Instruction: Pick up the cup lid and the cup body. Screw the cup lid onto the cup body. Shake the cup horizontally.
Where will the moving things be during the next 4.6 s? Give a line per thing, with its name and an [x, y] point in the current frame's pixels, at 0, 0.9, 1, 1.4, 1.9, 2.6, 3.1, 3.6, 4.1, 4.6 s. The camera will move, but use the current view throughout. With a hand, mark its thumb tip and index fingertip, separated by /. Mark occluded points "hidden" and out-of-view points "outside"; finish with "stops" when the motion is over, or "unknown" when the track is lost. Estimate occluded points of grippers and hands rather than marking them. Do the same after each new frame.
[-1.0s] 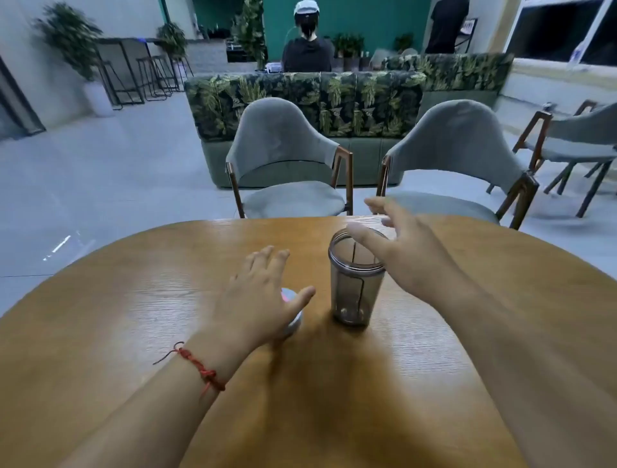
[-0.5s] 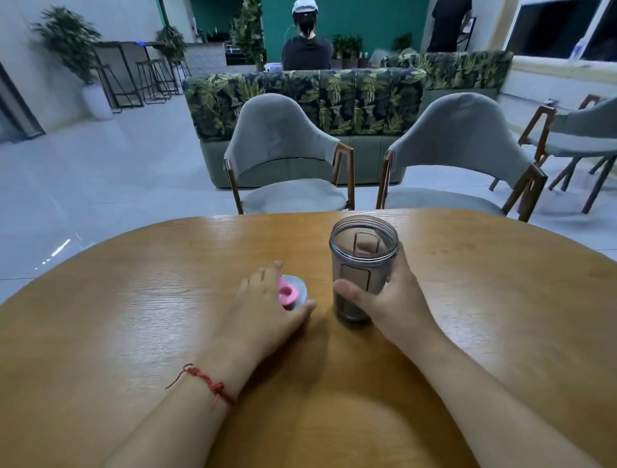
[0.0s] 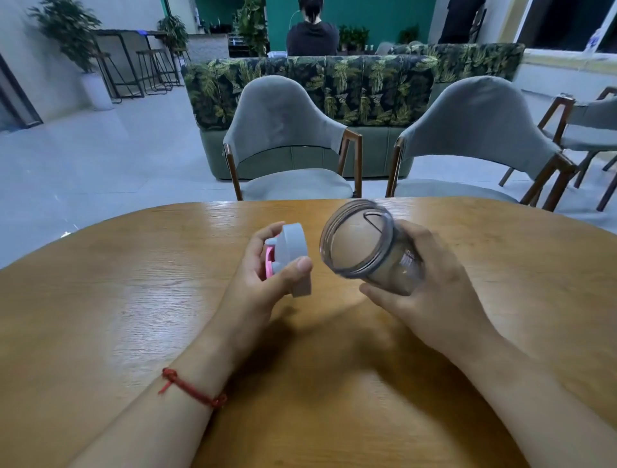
grey cup lid with pink cap: [290, 259] [306, 273] [303, 277] [293, 272] [288, 275] [282, 267] [289, 270] [276, 266] [277, 265] [282, 265]
translucent shaker cup body: [374, 249] [374, 274] [372, 279] [367, 281] [375, 282] [367, 275] [373, 278] [363, 272] stops
left hand: [308, 262]/[286, 223] [329, 293]/[312, 233] [335, 306]/[314, 238] [317, 312]/[305, 240] [309, 317]/[302, 239] [300, 277]/[298, 240] [310, 296]/[298, 237] [297, 280]/[293, 237] [297, 280]/[293, 236] [304, 289]/[294, 235]
right hand: [366, 293]/[389, 228] [368, 300]/[372, 235] [361, 306]/[368, 236] [361, 323]/[372, 230] [398, 262]/[388, 269] [398, 263]/[391, 252] [398, 269]/[379, 256] [392, 283]/[386, 248] [400, 272]/[383, 256] [400, 263]/[379, 251]

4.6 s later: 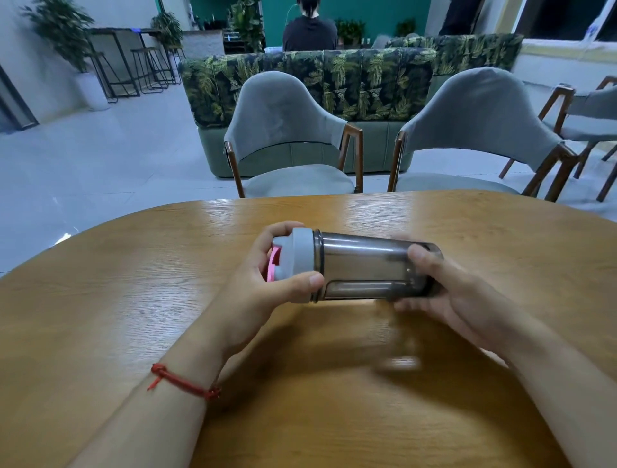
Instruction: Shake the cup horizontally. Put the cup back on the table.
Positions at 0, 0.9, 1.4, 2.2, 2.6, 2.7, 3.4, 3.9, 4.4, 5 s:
grey cup lid with pink cap: [294, 261] [282, 256] [283, 255] [278, 252] [287, 260] [285, 259] [293, 264] [288, 225] [312, 209] [135, 177]
translucent shaker cup body: [374, 266] [360, 260] [362, 262] [357, 255] [363, 267] [363, 268] [374, 276] [348, 276] [310, 272] [150, 228]
left hand: [316, 284]/[303, 231] [304, 267]/[297, 236] [303, 266]/[298, 236] [300, 262]/[296, 230] [307, 267]/[299, 238] [306, 271]/[301, 239] [311, 281]/[301, 233] [305, 252]/[266, 199] [328, 284]/[303, 228] [170, 226]/[129, 217]
right hand: [411, 256]/[387, 245] [395, 266]/[386, 236] [391, 270]/[387, 234] [400, 257]/[391, 231] [400, 254]/[389, 241] [398, 249]/[389, 254] [412, 242]/[398, 294] [382, 268]/[369, 251] [296, 302]/[311, 253] [167, 254]/[166, 218]

